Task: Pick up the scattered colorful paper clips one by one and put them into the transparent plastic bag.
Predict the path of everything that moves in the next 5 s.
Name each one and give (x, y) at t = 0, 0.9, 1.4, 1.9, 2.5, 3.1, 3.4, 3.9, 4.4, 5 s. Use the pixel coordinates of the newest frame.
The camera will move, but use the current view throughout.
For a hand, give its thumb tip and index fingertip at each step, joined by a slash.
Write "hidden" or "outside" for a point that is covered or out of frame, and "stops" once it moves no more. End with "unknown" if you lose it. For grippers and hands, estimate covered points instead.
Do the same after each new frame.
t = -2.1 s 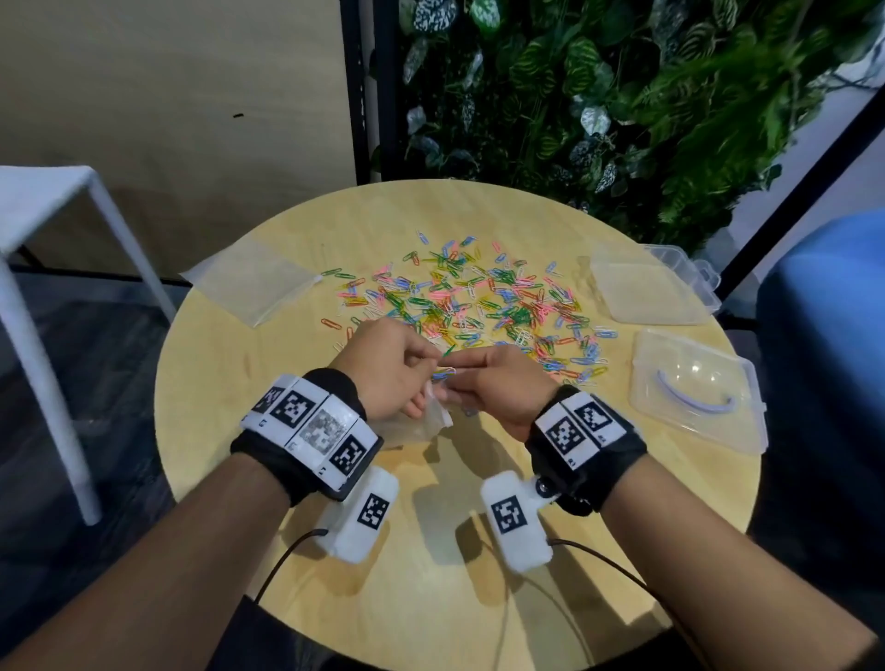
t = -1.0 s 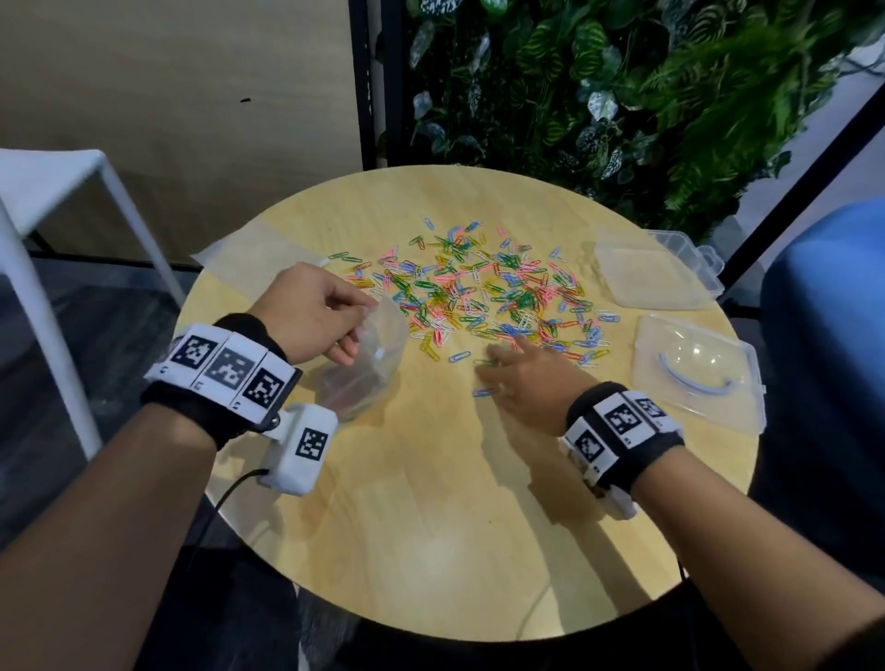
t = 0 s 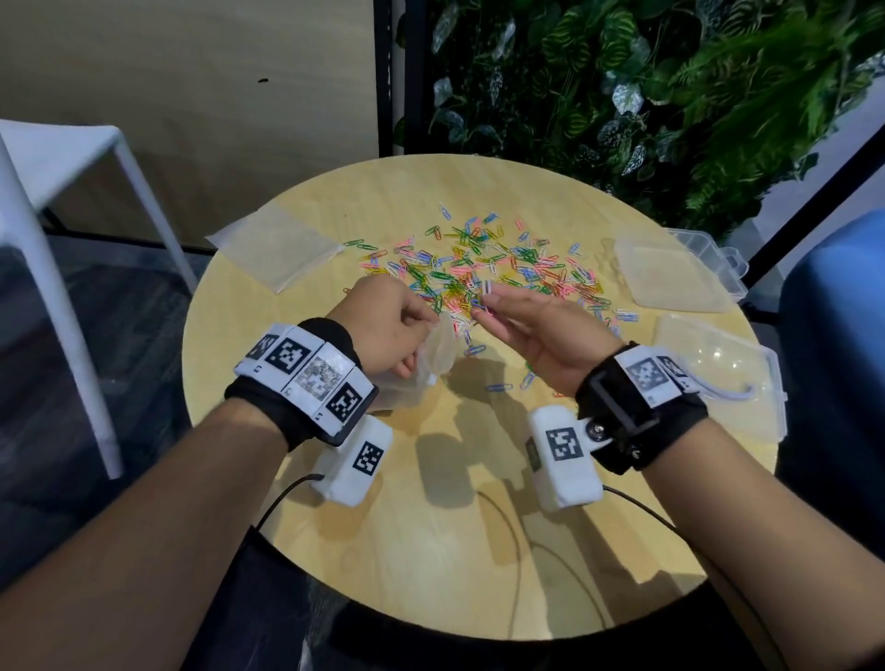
transparent plastic bag: (426, 365) (408, 368) (413, 359) (365, 341) (393, 347) (423, 363) (423, 381) (410, 388) (402, 362) (383, 357)
small bunch of colorful paper clips: (480, 299) (440, 350) (439, 339) hidden hidden hidden hidden hidden hidden hidden
small bunch of colorful paper clips: hidden hidden hidden hidden hidden (538, 347) (458, 343) (430, 355) hidden hidden
left hand: (422, 319)/(437, 321) (418, 314)/(434, 316) (409, 314)/(425, 315) (350, 286)/(368, 287) (393, 301)/(410, 301) (428, 322)/(439, 326) (439, 326)/(445, 339) (425, 323)/(439, 329) (395, 313)/(410, 318) (375, 307)/(390, 309)
right hand: (489, 304)/(485, 291) (454, 330)/(444, 320) (453, 346)/(453, 348) (375, 481)/(359, 470) (536, 376)/(521, 362) (538, 351)/(537, 350) (466, 348)/(452, 347) (436, 363)/(419, 359) (539, 389)/(590, 370) (499, 378)/(498, 360)

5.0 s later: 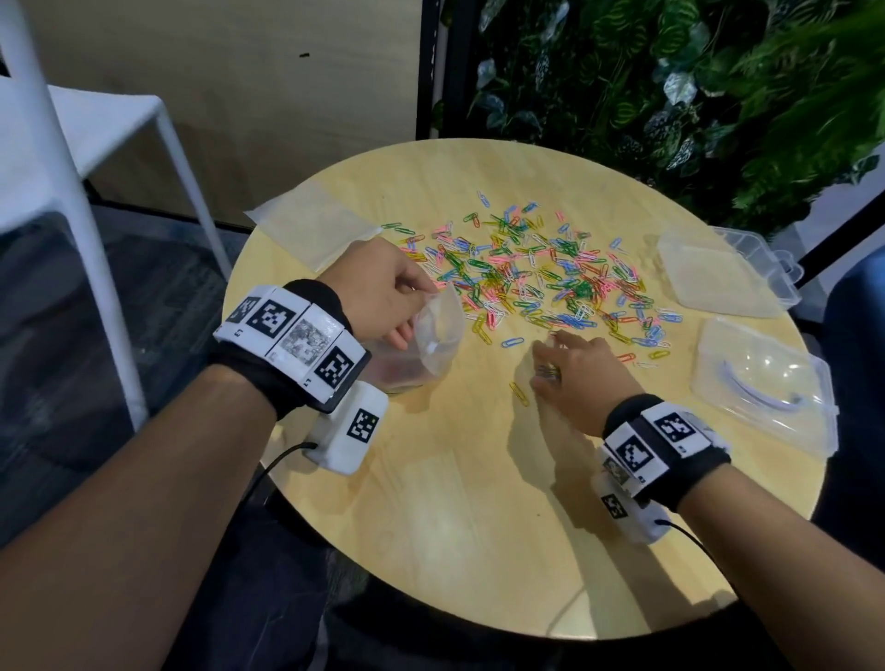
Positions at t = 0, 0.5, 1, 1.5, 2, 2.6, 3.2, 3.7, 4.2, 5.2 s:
transparent plastic bag: (425, 343) (437, 354) (453, 365) (457, 380) (436, 345) (408, 339) (427, 342) (428, 358) (432, 345) (441, 350)
small bunch of colorful paper clips: hidden (562, 369) (477, 336) (476, 351) hidden hidden hidden hidden hidden hidden
small bunch of colorful paper clips: hidden hidden hidden hidden hidden (499, 315) (528, 328) (450, 314) hidden hidden
left hand: (420, 292)/(434, 295) (432, 312)/(449, 315) (464, 306)/(476, 315) (470, 313)/(481, 320) (427, 292)/(441, 296) (397, 285)/(413, 288) (421, 290)/(434, 295) (430, 293)/(442, 302) (433, 294)/(444, 303) (438, 302)/(445, 309)
right hand: (538, 372)/(536, 353) (569, 362)/(574, 363) (485, 331)/(470, 333) (486, 367)/(469, 350) (583, 431)/(610, 378) (474, 332)/(493, 287) (543, 322)/(544, 326) (457, 313)/(446, 311) (500, 298)/(487, 294) (514, 290)/(500, 283)

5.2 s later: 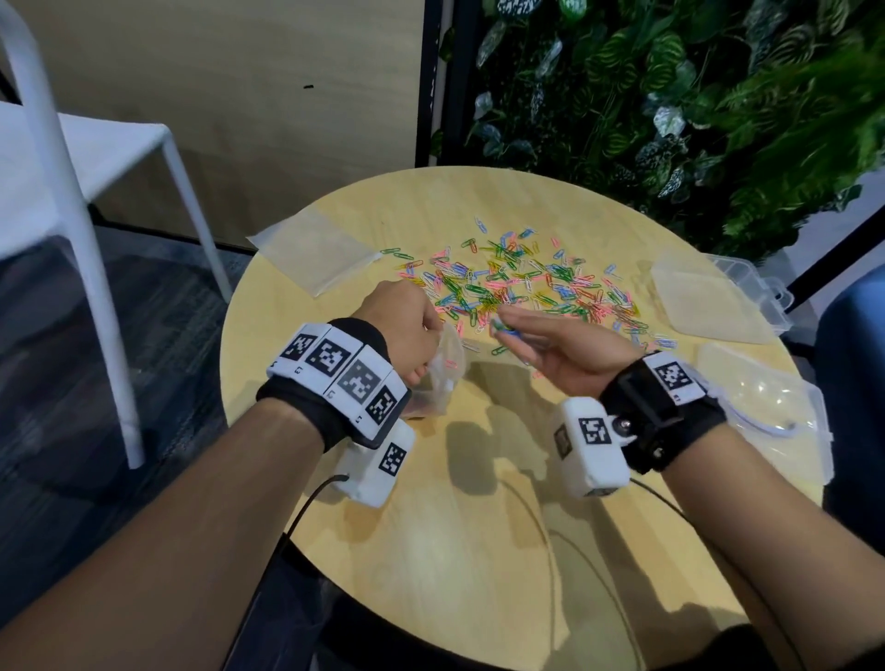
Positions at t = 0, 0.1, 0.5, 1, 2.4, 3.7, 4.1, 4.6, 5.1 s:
transparent plastic bag: (438, 376) (442, 380) (439, 393) (442, 377) (445, 393) (448, 382) (463, 387) (460, 397) (451, 376)
small bunch of colorful paper clips: (501, 327) (470, 340) (457, 362) hidden hidden hidden hidden hidden hidden
small bunch of colorful paper clips: hidden hidden hidden hidden hidden (566, 357) (486, 365) (480, 362) hidden
left hand: (435, 328)/(443, 336) (438, 328)/(450, 335) (452, 323)/(459, 332) (439, 327)/(449, 336) (454, 329)/(463, 336) (451, 327)/(460, 336) (476, 325)/(489, 335) (476, 327)/(491, 336) (446, 325)/(459, 331)
right hand: (510, 317)/(497, 311) (482, 334)/(468, 330) (463, 364)/(457, 356) (542, 348)/(528, 330) (466, 368)/(461, 362) (568, 356)/(566, 354) (498, 362)/(480, 359) (485, 363)/(471, 369) (573, 407)/(557, 367)

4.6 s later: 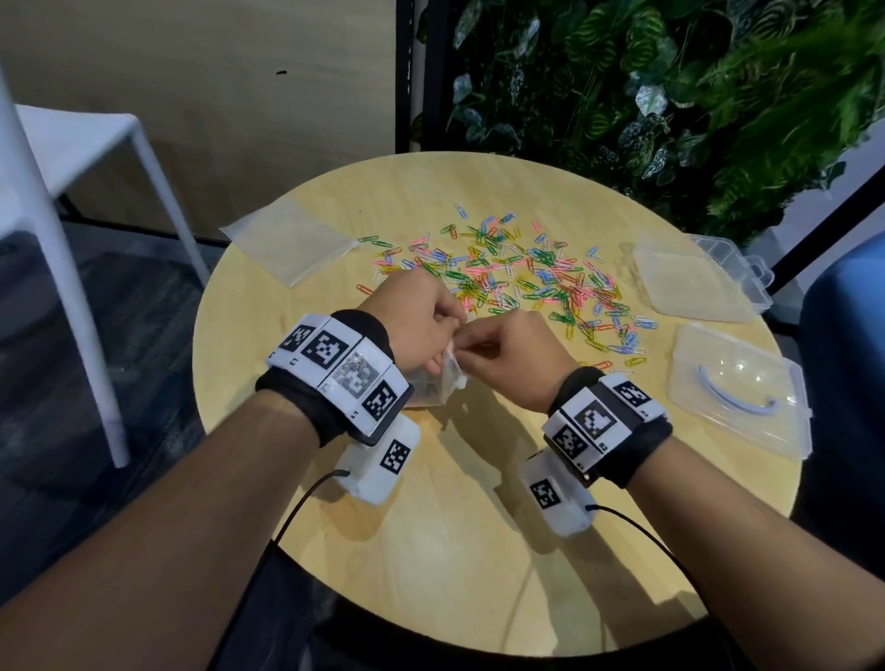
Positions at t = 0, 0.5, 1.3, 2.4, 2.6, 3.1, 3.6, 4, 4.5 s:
transparent plastic bag: (436, 383) (426, 362) (438, 368) (439, 372) (433, 371) (412, 359) (387, 358) (415, 369) (443, 372)
left hand: (450, 312)/(466, 320) (419, 311)/(434, 317) (432, 318)/(449, 323) (441, 321)/(453, 328) (431, 325)/(442, 331) (398, 310)/(413, 311) (366, 313)/(381, 318) (415, 323)/(420, 340) (457, 309)/(463, 319)
right hand: (460, 348)/(446, 355) (553, 390)/(537, 352) (599, 360)/(587, 361) (523, 332)/(517, 320) (569, 415)/(616, 379) (481, 327)/(515, 316) (486, 309)/(490, 313) (560, 339)/(559, 342) (465, 327)/(463, 345)

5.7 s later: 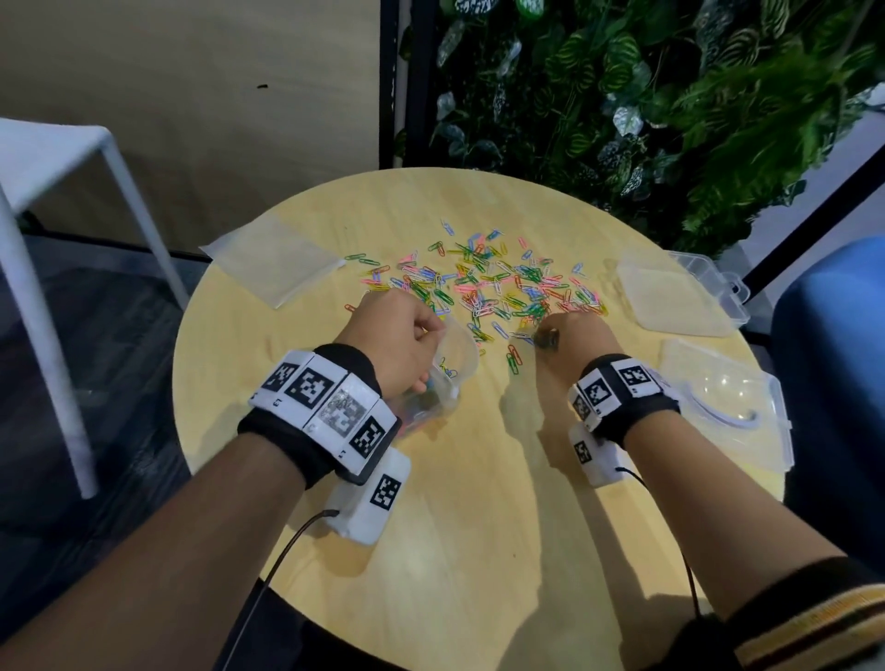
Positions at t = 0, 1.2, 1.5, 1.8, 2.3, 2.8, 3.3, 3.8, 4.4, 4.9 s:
transparent plastic bag: (438, 379) (425, 393) (420, 395) (409, 381) (395, 376) (398, 378) (416, 374) (402, 382) (259, 343) (263, 331)
small bunch of colorful paper clips: (548, 339) (441, 354) (436, 361) hidden hidden hidden hidden hidden hidden hidden
small bunch of colorful paper clips: hidden hidden hidden hidden (500, 347) (504, 352) (468, 314) (416, 359) hidden hidden
small bunch of colorful paper clips: hidden hidden hidden hidden hidden hidden hidden hidden (468, 342) (437, 341)
left hand: (442, 328)/(443, 335) (435, 331)/(442, 326) (427, 327)/(437, 324) (406, 324)/(415, 327) (390, 324)/(399, 326) (388, 329)/(400, 329) (404, 327)/(414, 324) (398, 320)/(408, 322) (248, 274)/(263, 285) (257, 279)/(267, 293)
right hand: (547, 344)/(541, 339) (445, 360)/(444, 359) (455, 358)/(425, 350) (576, 372)/(579, 334) (491, 359)/(508, 327) (516, 351)/(514, 357) (474, 306)/(466, 304) (458, 329)/(418, 321) (481, 354)/(474, 342) (457, 341)/(449, 350)

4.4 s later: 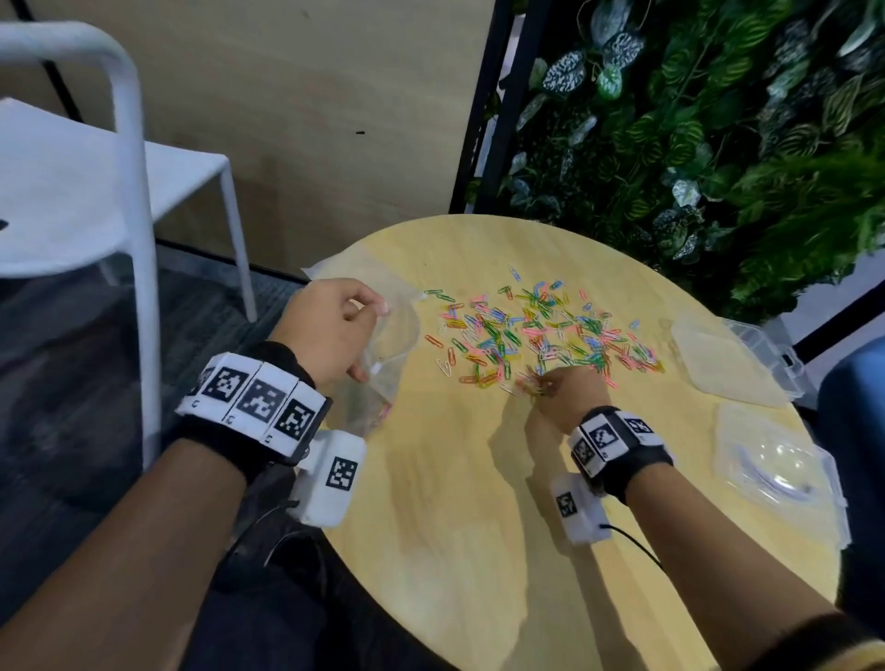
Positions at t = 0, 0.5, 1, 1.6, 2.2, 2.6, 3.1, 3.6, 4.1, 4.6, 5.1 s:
transparent plastic bag: (379, 364) (381, 354) (415, 362) (399, 372) (394, 340) (392, 344) (400, 354) (406, 355) (396, 369) (395, 344) (421, 357)
small bunch of colorful paper clips: (536, 383) (507, 379) (513, 335) hidden hidden hidden hidden hidden hidden hidden hidden
small bunch of colorful paper clips: hidden hidden hidden hidden hidden hidden hidden (441, 305) (399, 336) hidden hidden
small bunch of colorful paper clips: hidden hidden hidden hidden hidden hidden hidden (485, 365) (490, 376) (494, 385) (497, 393)
left hand: (379, 304)/(389, 314) (383, 308)/(389, 321) (408, 325)/(415, 339) (400, 308)/(411, 323) (382, 297)/(391, 308) (385, 299)/(393, 308) (395, 308)/(402, 317) (400, 311)/(408, 319) (397, 306)/(407, 313) (385, 302)/(393, 309) (416, 317)/(424, 329)
right hand: (550, 396)/(541, 384) (527, 381)/(517, 388) (521, 329)/(510, 325) (409, 330)/(409, 340) (443, 311)/(426, 294) (441, 332)/(422, 301) (474, 353)/(462, 360) (448, 297)/(443, 296) (413, 332)/(403, 334) (431, 390)/(423, 368) (514, 387)/(504, 391)

